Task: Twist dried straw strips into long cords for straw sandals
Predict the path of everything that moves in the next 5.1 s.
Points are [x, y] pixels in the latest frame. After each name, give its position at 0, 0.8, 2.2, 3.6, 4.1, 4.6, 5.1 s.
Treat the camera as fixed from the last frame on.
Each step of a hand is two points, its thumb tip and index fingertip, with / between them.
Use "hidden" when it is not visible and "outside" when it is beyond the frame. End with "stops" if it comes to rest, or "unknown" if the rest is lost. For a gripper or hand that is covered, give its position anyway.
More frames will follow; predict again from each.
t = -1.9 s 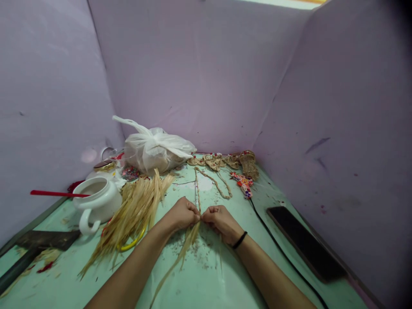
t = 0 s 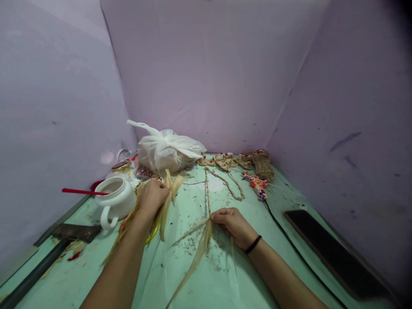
single dried straw strip: [165, 209] [185, 222] stops
left hand: [168, 190]/[168, 192] [186, 203]/[179, 207] [208, 219]/[205, 223] [210, 221]/[208, 223] [209, 223]/[208, 226] [209, 221]/[206, 222] [206, 220]/[203, 225]

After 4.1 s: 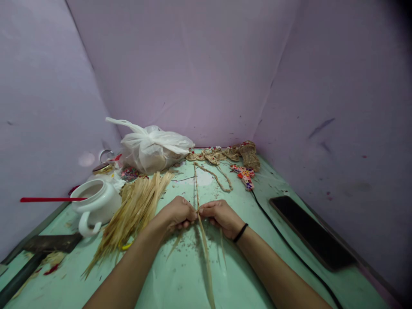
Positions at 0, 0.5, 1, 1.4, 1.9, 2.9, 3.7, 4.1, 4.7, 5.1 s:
right hand: [200, 214]/[198, 215] [200, 214]/[196, 215] [201, 216]/[197, 219] [202, 215]/[202, 217] [199, 214]/[200, 217] [201, 214]/[203, 218] [204, 218]/[206, 219] [201, 215]/[206, 219] [199, 208]/[201, 213] [200, 211]/[206, 214]

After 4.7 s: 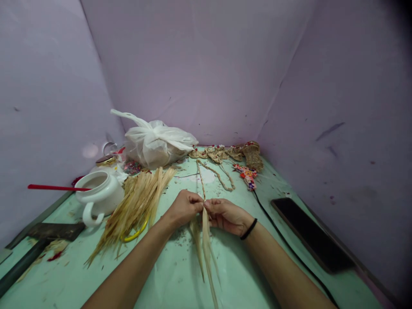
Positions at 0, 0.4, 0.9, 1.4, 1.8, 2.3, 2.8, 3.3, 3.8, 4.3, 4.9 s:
twisted straw cord: [204, 199] [204, 201] [203, 203] [202, 206] [202, 207] [204, 201] [204, 205] [205, 209] [203, 207] stops
left hand: [204, 207]/[206, 214] [203, 209]/[201, 216] [205, 209]/[199, 215] [200, 213]/[199, 219] [198, 214]/[197, 219] [207, 213]/[204, 221] [205, 213]/[205, 217] [204, 216]/[203, 221] [204, 213]/[203, 215] [196, 220]/[196, 227] [195, 203]/[194, 214]
right hand: [203, 204]/[204, 209] [203, 208]/[208, 210] [202, 211]/[207, 212] [203, 211]/[206, 214] [205, 214]/[204, 214] [202, 210]/[208, 214] [205, 213]/[207, 215] [209, 218]/[208, 224] [209, 204]/[211, 211] [204, 216]/[208, 218] [201, 213]/[206, 218]

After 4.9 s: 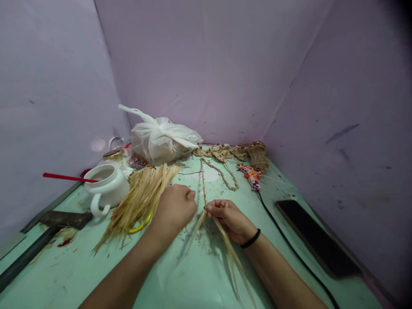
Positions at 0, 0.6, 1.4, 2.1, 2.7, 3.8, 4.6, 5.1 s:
single dried straw strip: hidden hidden hidden [171, 225] [184, 231] hidden hidden hidden
left hand: [199, 200]/[197, 210] [203, 218]/[203, 219] [206, 215]/[206, 219] [188, 199]/[187, 201] [200, 216]/[202, 220] [208, 218]/[206, 212] [206, 214]/[205, 215] [209, 217]/[209, 218]
right hand: [205, 210]/[209, 215] [210, 216]/[209, 221] [203, 212]/[211, 218] [206, 212]/[209, 217] [206, 213]/[210, 220] [209, 216]/[209, 215] [207, 213]/[210, 213] [215, 216]/[213, 220]

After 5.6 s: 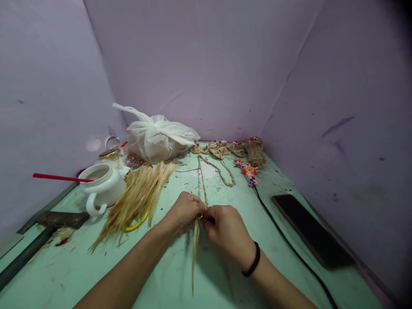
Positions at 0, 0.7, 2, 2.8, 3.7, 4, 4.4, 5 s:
twisted straw cord: [206, 203] [198, 204] [196, 207] [195, 208] [195, 209] [194, 208] [195, 210] [194, 212]
left hand: [204, 213]/[205, 215] [199, 215]/[199, 221] [196, 218]/[193, 221] [193, 215]/[192, 216] [198, 234]/[199, 236] [193, 212]/[195, 218] [193, 221]/[190, 223] [195, 219]/[192, 222]
right hand: [206, 223]/[204, 229] [194, 213]/[199, 216] [199, 216]/[198, 219] [200, 209]/[203, 216] [197, 220]/[200, 221] [193, 216]/[197, 221] [200, 218]/[199, 223] [198, 214]/[202, 223]

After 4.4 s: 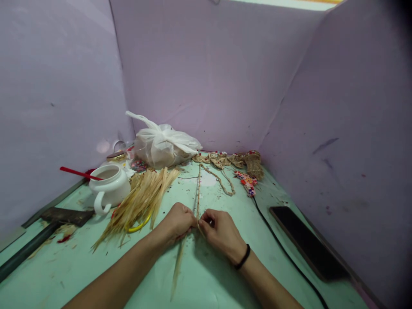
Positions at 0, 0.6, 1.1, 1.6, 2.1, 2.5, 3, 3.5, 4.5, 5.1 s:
twisted straw cord: [198, 214] [197, 215] [199, 215] [197, 213] [197, 213] [197, 215] [200, 216] [198, 215] [198, 216] [198, 223]
left hand: [195, 225]/[193, 226] [198, 222]/[194, 225] [192, 226]/[192, 232] [200, 230]/[197, 236] [195, 224]/[199, 218] [195, 228]/[193, 230] [198, 226]/[196, 229] [197, 228]/[197, 233] [198, 228]/[198, 231] [194, 231]/[193, 234]
right hand: [202, 222]/[200, 227] [201, 216]/[204, 226] [198, 225]/[202, 229] [197, 224]/[200, 224] [195, 221]/[199, 223] [201, 228]/[199, 228] [201, 238]/[200, 244] [196, 224]/[201, 226] [196, 230]/[199, 225] [198, 244]/[199, 252]

